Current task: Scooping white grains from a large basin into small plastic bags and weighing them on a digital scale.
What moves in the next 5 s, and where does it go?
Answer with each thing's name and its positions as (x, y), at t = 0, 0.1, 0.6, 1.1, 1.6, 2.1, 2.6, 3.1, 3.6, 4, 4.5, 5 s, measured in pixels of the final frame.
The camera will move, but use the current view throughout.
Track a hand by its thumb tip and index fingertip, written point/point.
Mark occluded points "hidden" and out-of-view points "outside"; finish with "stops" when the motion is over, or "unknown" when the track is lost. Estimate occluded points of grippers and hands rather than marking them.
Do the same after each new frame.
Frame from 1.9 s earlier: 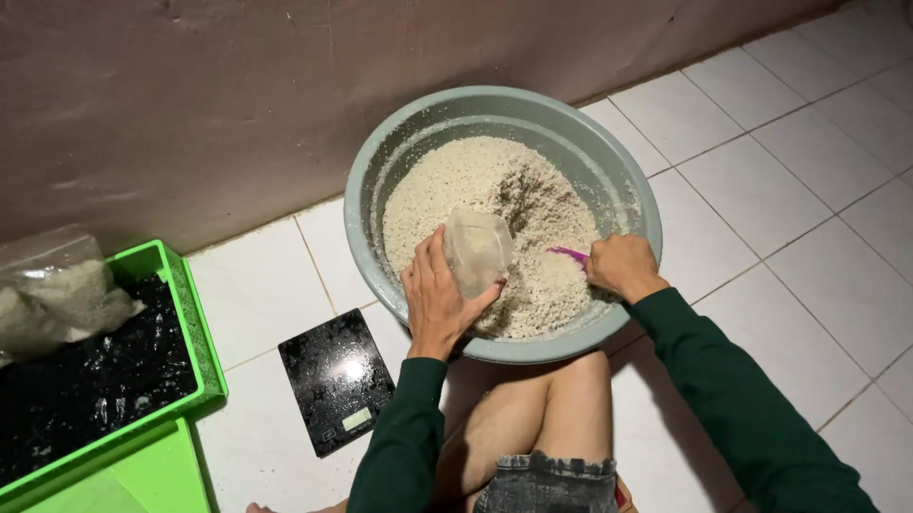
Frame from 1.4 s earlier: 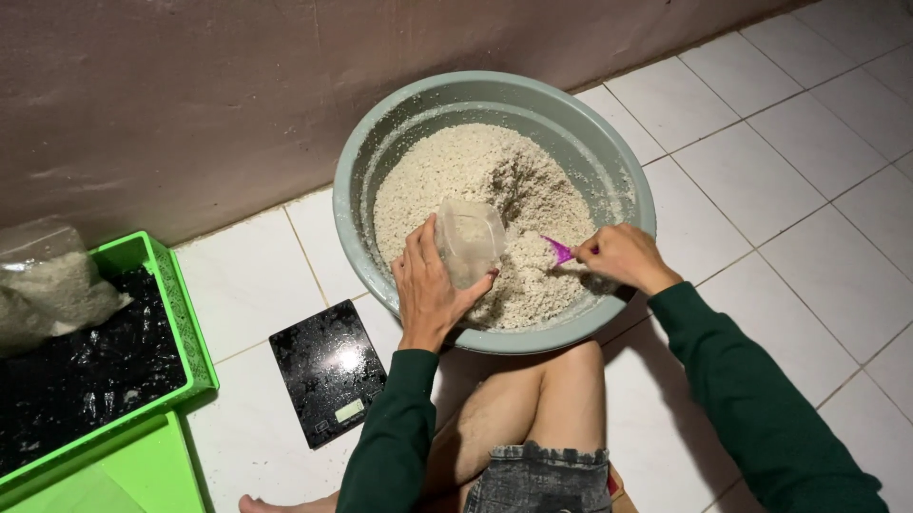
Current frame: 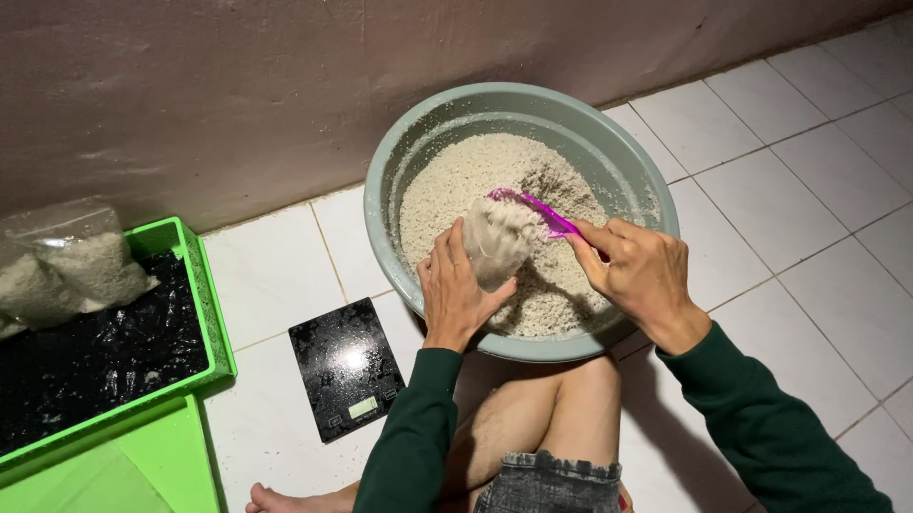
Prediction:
purple plastic rice scoop: (545, 215) (541, 215) (541, 224) (550, 219) (587, 262) (574, 269) (591, 214) (556, 217) (550, 219) (544, 219) (561, 207) (578, 266)
right hand: (576, 235)/(575, 230) (577, 232)/(576, 231) (573, 236)/(573, 234) (588, 235)/(587, 231) (609, 264)/(619, 267) (596, 274)/(596, 281) (624, 237)/(622, 234) (587, 234)/(585, 227) (585, 234)/(588, 237) (584, 236)/(588, 233) (598, 232)/(599, 225) (600, 261)/(610, 276)

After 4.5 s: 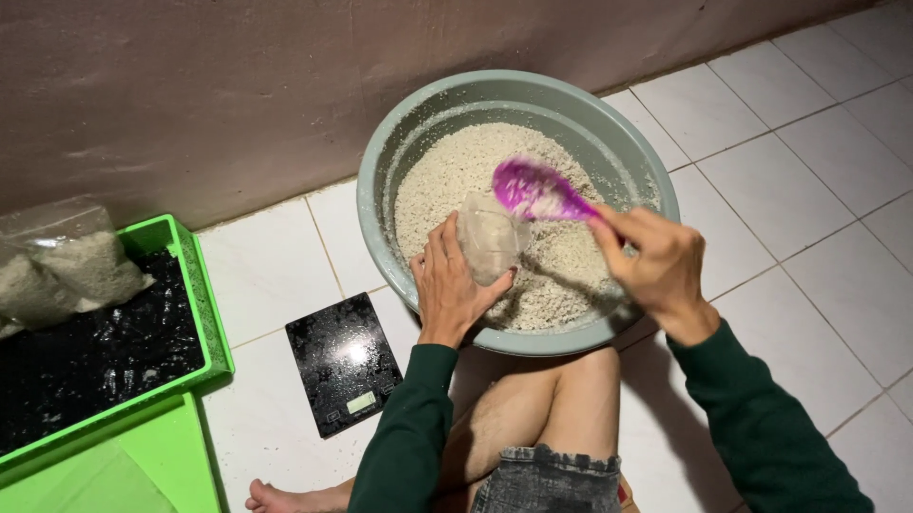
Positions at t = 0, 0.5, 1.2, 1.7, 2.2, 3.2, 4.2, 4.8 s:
purple plastic rice scoop: (556, 197) (579, 257) (580, 255) (584, 205) (556, 205) (539, 210) (573, 259) (576, 256)
right hand: (595, 222)/(596, 214) (601, 251)/(612, 266) (608, 264)/(606, 268) (618, 223)/(612, 215) (586, 220)/(585, 212) (578, 223)/(580, 223) (596, 260)/(602, 266) (601, 262)/(602, 268)

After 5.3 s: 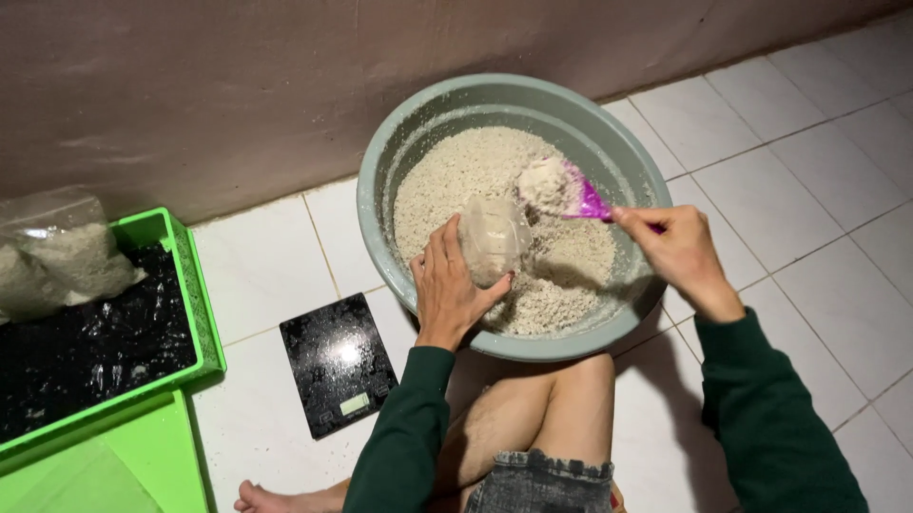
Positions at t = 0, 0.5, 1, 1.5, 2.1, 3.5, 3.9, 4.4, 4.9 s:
purple plastic rice scoop: (586, 200) (554, 213) (541, 218) (577, 185) (571, 262) (551, 213) (547, 220) (574, 265) (585, 267)
small clear plastic bag of grains: (492, 238) (491, 243) (493, 243) (492, 240) (495, 241) (495, 241) (494, 242) (497, 240) (477, 254)
left hand: (510, 278)/(458, 214) (511, 280)/(459, 215) (509, 281)/(459, 215) (507, 281)/(457, 215) (510, 282)/(461, 215) (510, 280)/(460, 215) (510, 279)/(459, 216) (506, 265)/(463, 222) (446, 227)/(447, 230)
right hand: (621, 223)/(618, 217) (584, 233)/(583, 229) (581, 232)/(580, 236) (605, 208)/(609, 207) (597, 262)/(599, 269) (589, 228)/(592, 231) (592, 241)/(588, 230) (590, 267)/(591, 263) (502, 270)/(505, 267)

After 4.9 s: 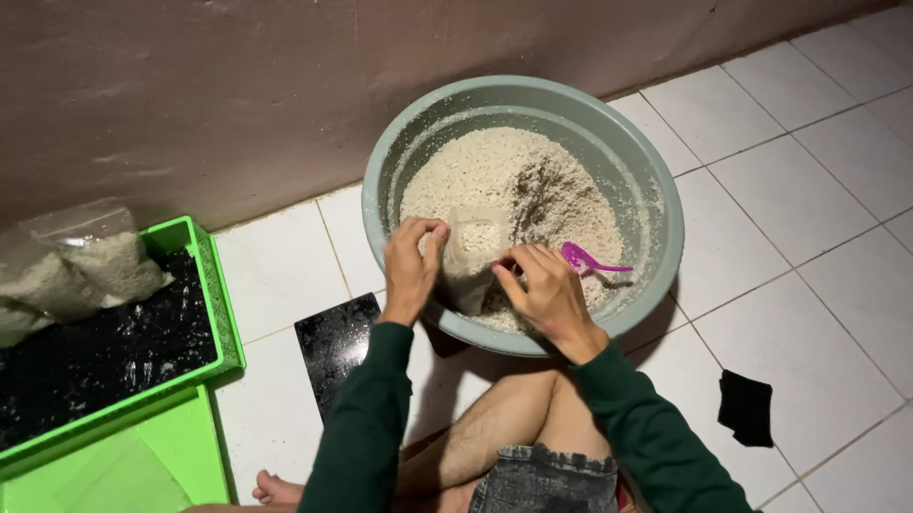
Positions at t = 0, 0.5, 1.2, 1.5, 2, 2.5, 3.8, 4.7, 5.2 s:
small clear plastic bag of grains: (475, 254) (467, 257) (455, 255) (461, 260) (459, 249) (353, 288) (348, 336) (370, 339) (369, 339)
left hand: (445, 229)/(447, 232) (436, 233)/(432, 234) (426, 237)/(425, 238) (432, 244)/(431, 243) (419, 222)/(419, 223) (306, 292)/(301, 294) (307, 361)/(309, 342) (312, 380)/(307, 368) (319, 386)/(308, 367)
right hand: (499, 268)/(502, 266) (503, 265)/(508, 265) (486, 271)/(487, 268) (496, 268)/(495, 266) (508, 231)/(511, 237) (395, 274)/(402, 277) (386, 343)/(382, 327) (396, 338)/(391, 325) (402, 340)/(389, 324)

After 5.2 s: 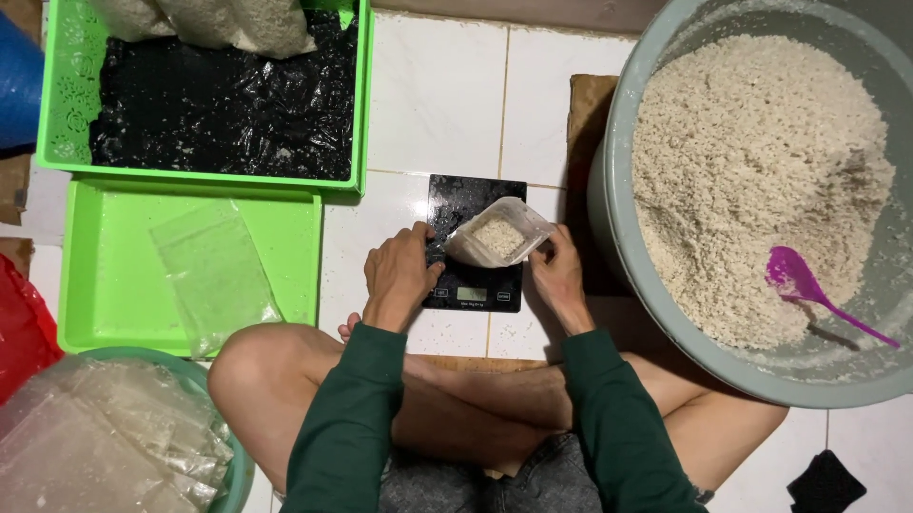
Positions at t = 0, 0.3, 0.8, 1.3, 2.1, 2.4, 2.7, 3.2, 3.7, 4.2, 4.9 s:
purple plastic rice scoop: (813, 289) (813, 289) (813, 289) (813, 289) (813, 289) (804, 265) (816, 256) outside (834, 209) (799, 219) (796, 211)
small clear plastic bag of grains: (498, 235) (497, 233) (498, 238) (571, 293) (769, 244) (803, 229) (781, 211) (767, 210) (784, 232) (790, 235) (806, 244)
left hand: (435, 270)/(428, 240) (437, 289)/(437, 228) (463, 248)/(460, 231) (555, 245)/(554, 257) (757, 191)/(761, 175) (815, 279)/(783, 158) (770, 261)/(770, 146) (734, 269)/(744, 157) (762, 296)/(769, 175) (742, 274)/(772, 191) (777, 268)/(735, 248)
right hand: (535, 256)/(529, 230) (530, 256)/(524, 233) (533, 244)/(538, 235) (629, 301)/(631, 306) (819, 284)/(821, 282) (853, 281)/(859, 299) (858, 286)/(864, 299) outside outside outside outside

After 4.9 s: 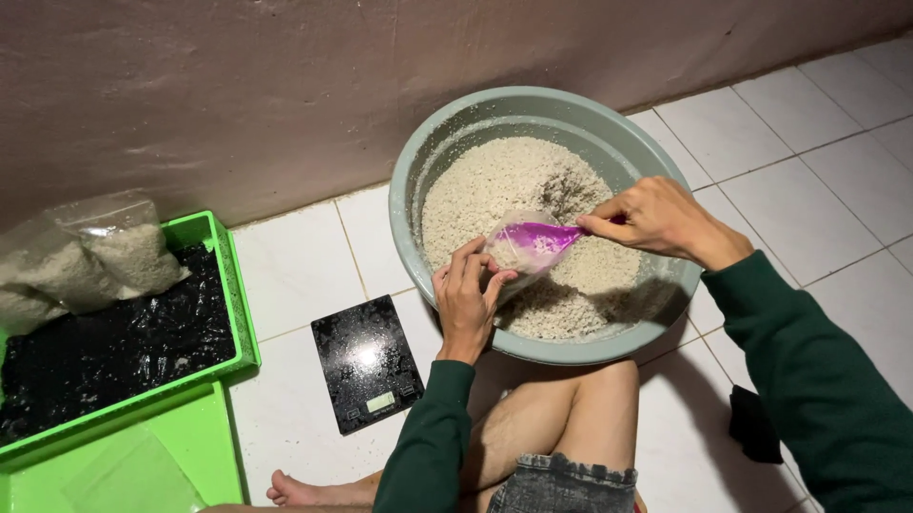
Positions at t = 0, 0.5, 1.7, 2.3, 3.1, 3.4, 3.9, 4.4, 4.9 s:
purple plastic rice scoop: (551, 237) (549, 236) (621, 249) (623, 276) stops
small clear plastic bag of grains: (524, 252) (522, 253) (525, 251) (505, 253) (498, 239) (425, 290) (340, 351) (355, 328) (375, 343)
left hand: (519, 273)/(493, 273) (518, 272)/(491, 273) (520, 268)/(486, 250) (470, 243)/(473, 226) (455, 240)/(451, 241) (383, 293)/(377, 299) (308, 368)/(310, 365) (319, 346)/(325, 339) (340, 410)/(327, 387)
right hand: (591, 225)/(595, 225) (587, 226)/(589, 227) (647, 259)/(661, 264) (536, 277)/(538, 265) (541, 230)/(549, 235) (470, 261)/(480, 270) (369, 335)/(371, 338) (386, 317)/(386, 318) (407, 328)/(398, 319)

